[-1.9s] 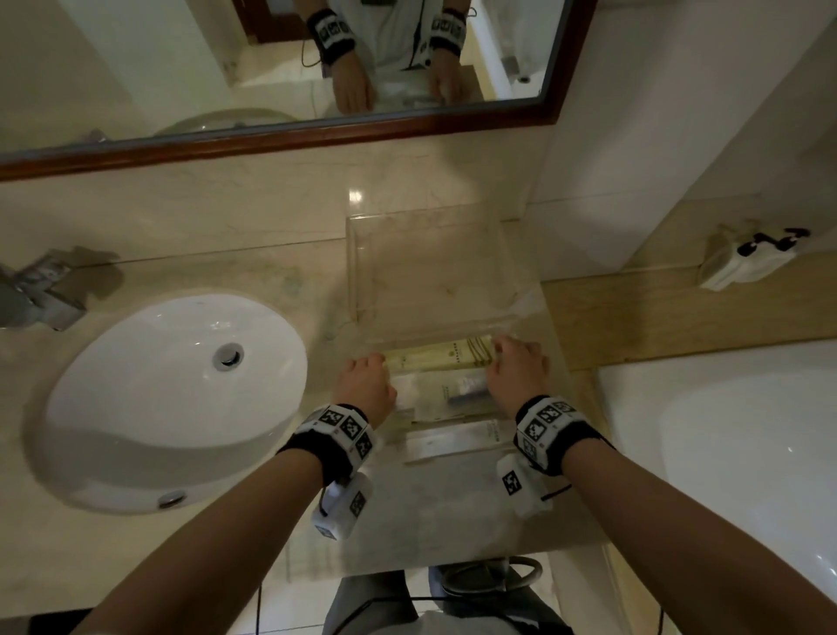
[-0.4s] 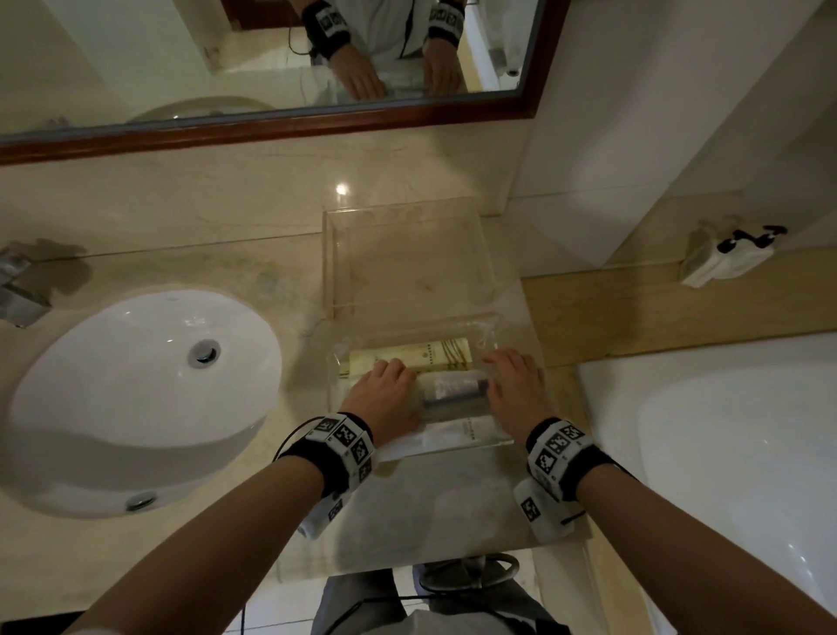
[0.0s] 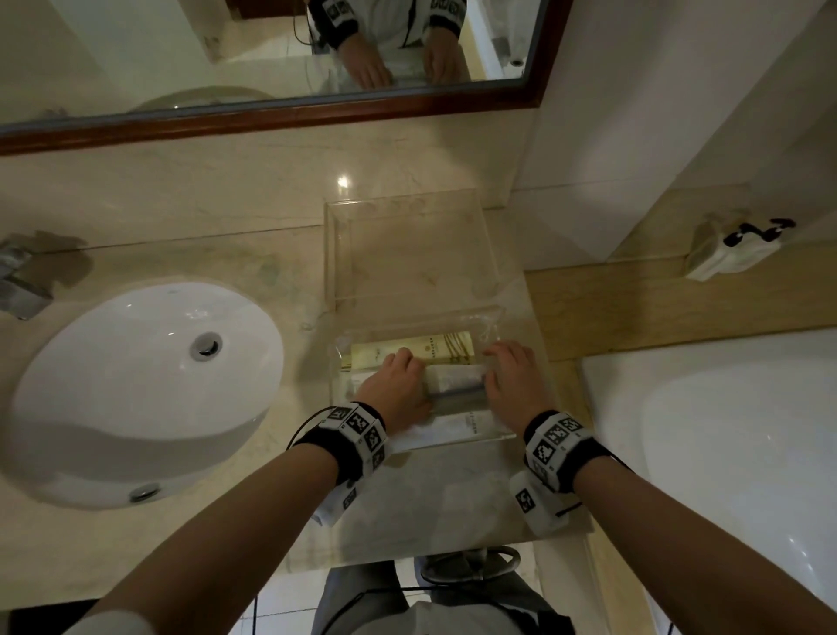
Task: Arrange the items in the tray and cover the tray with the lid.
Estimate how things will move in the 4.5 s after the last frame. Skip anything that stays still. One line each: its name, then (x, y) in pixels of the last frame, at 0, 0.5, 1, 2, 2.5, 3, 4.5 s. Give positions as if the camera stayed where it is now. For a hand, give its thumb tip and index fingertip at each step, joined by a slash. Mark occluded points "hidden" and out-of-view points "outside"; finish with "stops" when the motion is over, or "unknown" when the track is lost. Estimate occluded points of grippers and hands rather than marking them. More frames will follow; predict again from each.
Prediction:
clear packet with dark razor: (447, 385) (427, 391) stops
left hand: (433, 401)/(421, 364) (382, 365)/(363, 351) (372, 369)/(355, 362) (404, 387)/(395, 356) (382, 397)/(376, 364) (391, 404)/(378, 365) (383, 410)/(381, 371)
right hand: (490, 369)/(484, 351) (476, 358)/(482, 347) (473, 358)/(482, 354) (451, 371)/(448, 347) (425, 379)/(416, 373) (436, 407)/(433, 370) (465, 394)/(457, 372)

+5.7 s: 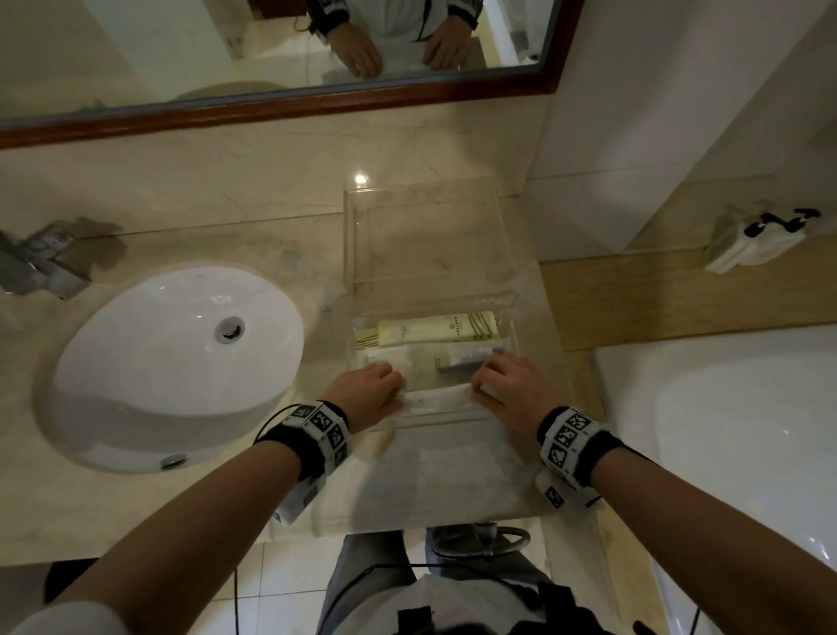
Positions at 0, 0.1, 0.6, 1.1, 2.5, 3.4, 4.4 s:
left hand: (402, 395)/(393, 384) (404, 400)/(391, 394) (424, 386)/(404, 353) (433, 371)/(405, 340) (444, 380)/(419, 342) (398, 408)/(364, 363) (403, 409)/(369, 343)
right hand: (474, 397)/(480, 392) (474, 394)/(479, 390) (442, 375)/(447, 343) (441, 361)/(448, 320) (439, 373)/(442, 334) (482, 405)/(497, 328) (484, 390)/(502, 328)

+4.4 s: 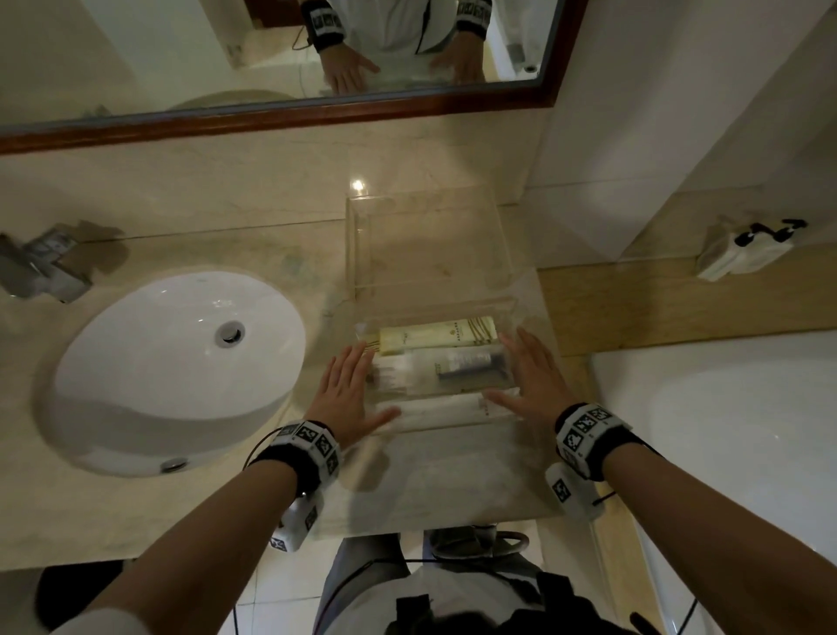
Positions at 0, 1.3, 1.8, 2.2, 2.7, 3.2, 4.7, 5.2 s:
clear plastic tray: (438, 371) (438, 371) (438, 371) (438, 371) (438, 363) (429, 335) (431, 315) (430, 303)
yellow striped packet: (437, 335) (437, 335) (437, 335) (437, 335) (445, 325) (439, 298) (441, 282) (439, 270)
long white packet: (439, 411) (439, 411) (439, 411) (439, 411) (441, 404) (433, 370) (433, 351) (432, 336)
clear packet with dark razor: (456, 368) (444, 371) (450, 364) (450, 364) (459, 357) (453, 327) (452, 311) (451, 297)
left hand: (405, 412)/(371, 347) (388, 397)/(388, 383) (405, 371)/(392, 337) (360, 355)/(343, 345) (355, 361)/(348, 379) (352, 332)/(345, 349) (365, 330)/(367, 360) (359, 330)/(364, 353)
right hand: (484, 393)/(502, 333) (469, 382)/(459, 370) (475, 342)/(480, 310) (512, 344)/(521, 335) (514, 342)/(517, 345) (503, 314)/(507, 313) (505, 318)/(514, 345) (508, 310)/(517, 328)

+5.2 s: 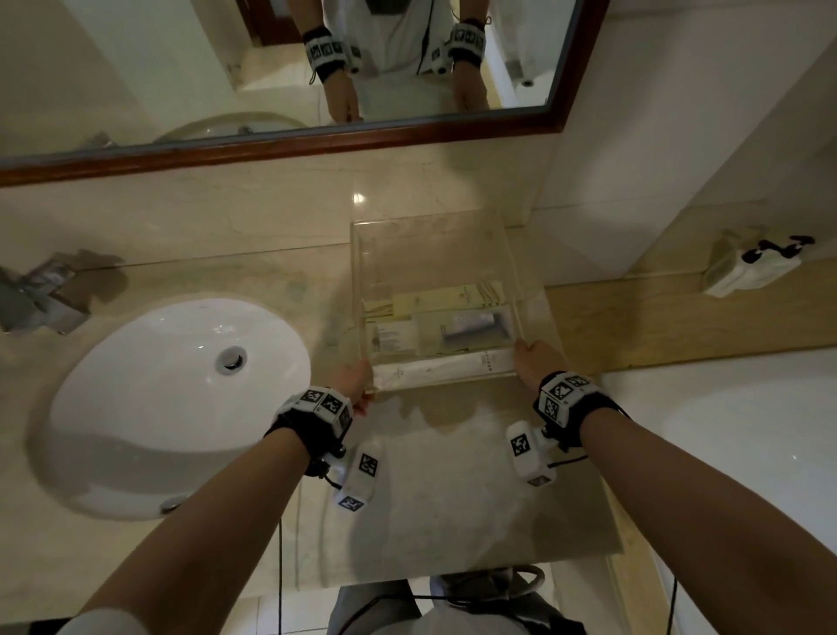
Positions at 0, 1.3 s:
clear plastic tray: (438, 331) (433, 272)
yellow striped packet: (447, 299) (439, 242)
long white packet: (442, 368) (436, 302)
clear packet with dark razor: (462, 329) (454, 266)
left hand: (366, 362)/(371, 386) (363, 322)/(369, 327)
right hand: (519, 338)/(527, 355) (507, 304)/(506, 313)

